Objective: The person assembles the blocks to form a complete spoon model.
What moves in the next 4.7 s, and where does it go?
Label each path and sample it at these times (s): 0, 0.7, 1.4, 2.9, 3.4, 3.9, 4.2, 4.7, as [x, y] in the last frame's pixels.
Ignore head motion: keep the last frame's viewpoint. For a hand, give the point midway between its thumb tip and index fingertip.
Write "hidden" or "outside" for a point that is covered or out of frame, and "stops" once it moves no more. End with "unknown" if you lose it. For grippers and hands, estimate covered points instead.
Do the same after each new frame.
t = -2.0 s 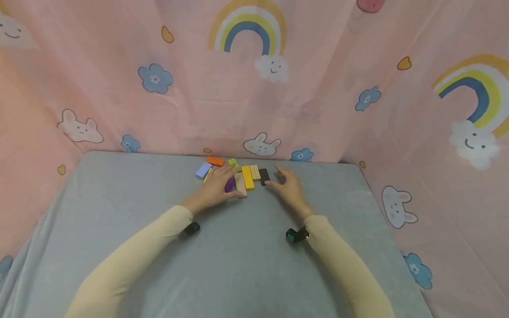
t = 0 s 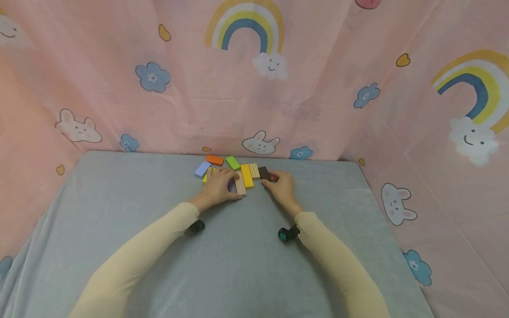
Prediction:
long plain wooden block: [240, 183] [242, 191] [240, 214] [237, 229] stops
dark brown block: [264, 174] [267, 173] [257, 176] [239, 197] [237, 200] [236, 202] [235, 205] [236, 207]
left hand: [248, 187] [249, 196] [247, 220] [244, 234] [242, 234] [240, 239] [239, 242] [241, 243]
right hand: [272, 176] [277, 174] [269, 179] [252, 196] [251, 198] [249, 200] [248, 202] [248, 205]

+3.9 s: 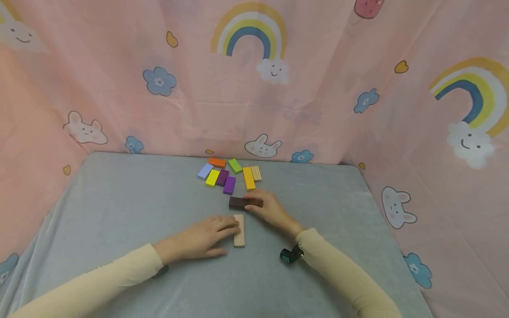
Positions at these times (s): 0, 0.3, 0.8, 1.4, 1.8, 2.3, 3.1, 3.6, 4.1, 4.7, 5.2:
right hand: [251, 202] [250, 204] [250, 206] [250, 207] [250, 208] [250, 208] [256, 193] [264, 171] stops

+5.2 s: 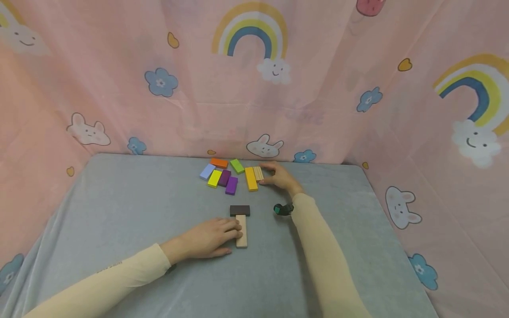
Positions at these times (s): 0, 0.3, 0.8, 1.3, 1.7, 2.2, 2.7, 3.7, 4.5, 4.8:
striped wooden block: [258, 173] [259, 172] [263, 174] [264, 189] [257, 212] [251, 236] [243, 256] stops
right hand: [266, 173] [267, 173] [271, 175] [272, 190] [266, 213] [259, 237] [252, 257] [250, 261] stops

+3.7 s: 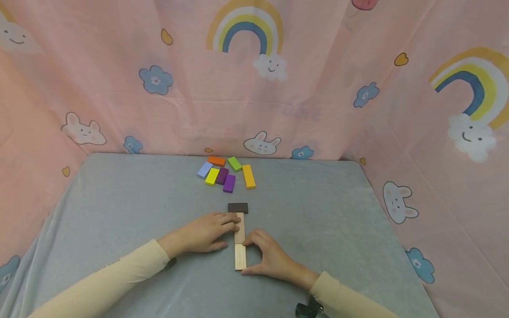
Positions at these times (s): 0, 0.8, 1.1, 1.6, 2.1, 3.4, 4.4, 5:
left hand: [241, 236] [241, 236] [241, 236] [242, 247] [242, 251] stops
right hand: [248, 258] [250, 260] [250, 261] [250, 261] [251, 261] [240, 181] stops

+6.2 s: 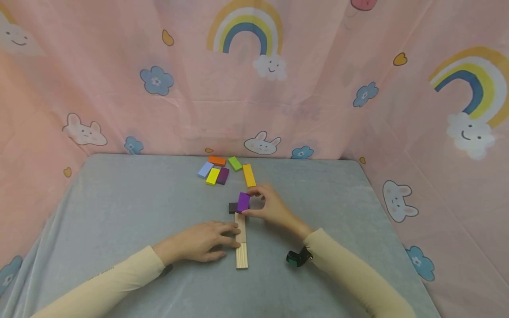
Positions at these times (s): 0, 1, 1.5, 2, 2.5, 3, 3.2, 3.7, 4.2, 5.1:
bright purple block: [243, 203] [243, 274] [243, 283] [243, 282] [241, 281] [240, 276] stops
right hand: [252, 203] [251, 272] [250, 281] [251, 280] [249, 281] [250, 279] [249, 277] stops

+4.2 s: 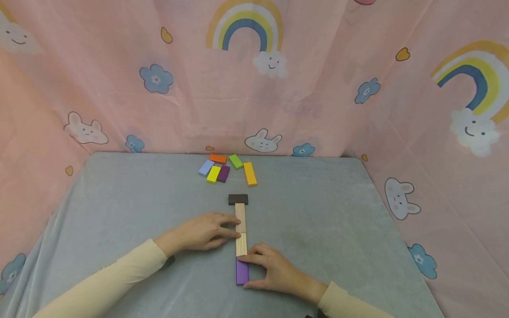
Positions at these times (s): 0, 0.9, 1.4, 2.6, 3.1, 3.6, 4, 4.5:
right hand: [248, 272] [249, 272] [251, 263] [260, 183] stops

